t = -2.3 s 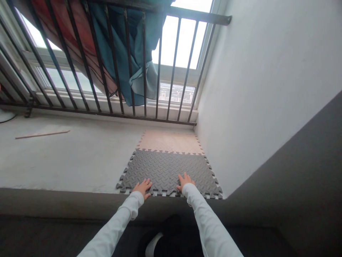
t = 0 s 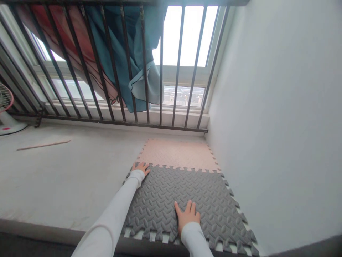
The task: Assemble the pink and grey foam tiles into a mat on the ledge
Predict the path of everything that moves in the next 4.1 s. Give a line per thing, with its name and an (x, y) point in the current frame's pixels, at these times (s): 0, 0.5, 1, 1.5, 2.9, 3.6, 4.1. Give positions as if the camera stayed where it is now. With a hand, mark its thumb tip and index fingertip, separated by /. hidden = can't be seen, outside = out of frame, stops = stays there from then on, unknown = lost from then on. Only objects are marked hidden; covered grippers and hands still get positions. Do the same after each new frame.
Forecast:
grey foam tile: (153, 198) (153, 198) (153, 198) (153, 198) (153, 198) (143, 185) (148, 192)
left hand: (150, 168)/(149, 164) (194, 176)/(193, 170) (211, 181)/(207, 173) (177, 190)/(173, 178) (163, 230)/(171, 216) (155, 194)/(158, 194) (166, 223)/(165, 209)
right hand: (181, 219)/(175, 203) (179, 211)/(175, 203) (180, 207)/(180, 200) (178, 207)/(174, 202) (182, 209)/(187, 195) (182, 210)/(187, 195) (171, 202)/(175, 196)

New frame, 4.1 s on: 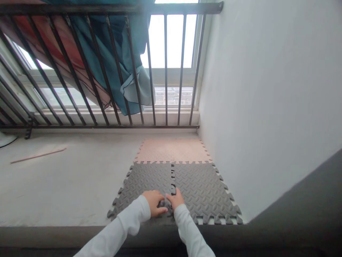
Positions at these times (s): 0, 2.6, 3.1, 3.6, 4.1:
grey foam tile: (148, 186) (128, 195) (115, 190) (104, 185) (95, 182)
left hand: (166, 208)/(164, 197) (127, 229)/(138, 209) unknown
right hand: (169, 192)/(173, 187) (150, 216)/(150, 204) (178, 215)/(177, 199) (193, 191)/(192, 180) (185, 175)/(187, 162)

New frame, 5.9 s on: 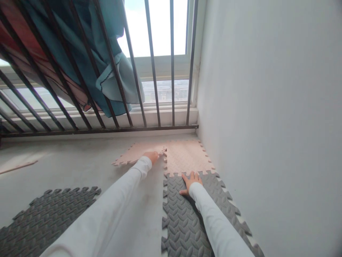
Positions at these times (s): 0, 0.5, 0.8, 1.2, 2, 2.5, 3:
pink foam tile: (140, 153) (96, 161) (55, 169) (20, 244) outside outside outside
right hand: (179, 196)/(183, 174) (180, 194)/(183, 174) (182, 192)/(184, 175) (181, 202)/(184, 185) outside/(183, 234) outside/(179, 240) outside/(181, 244)

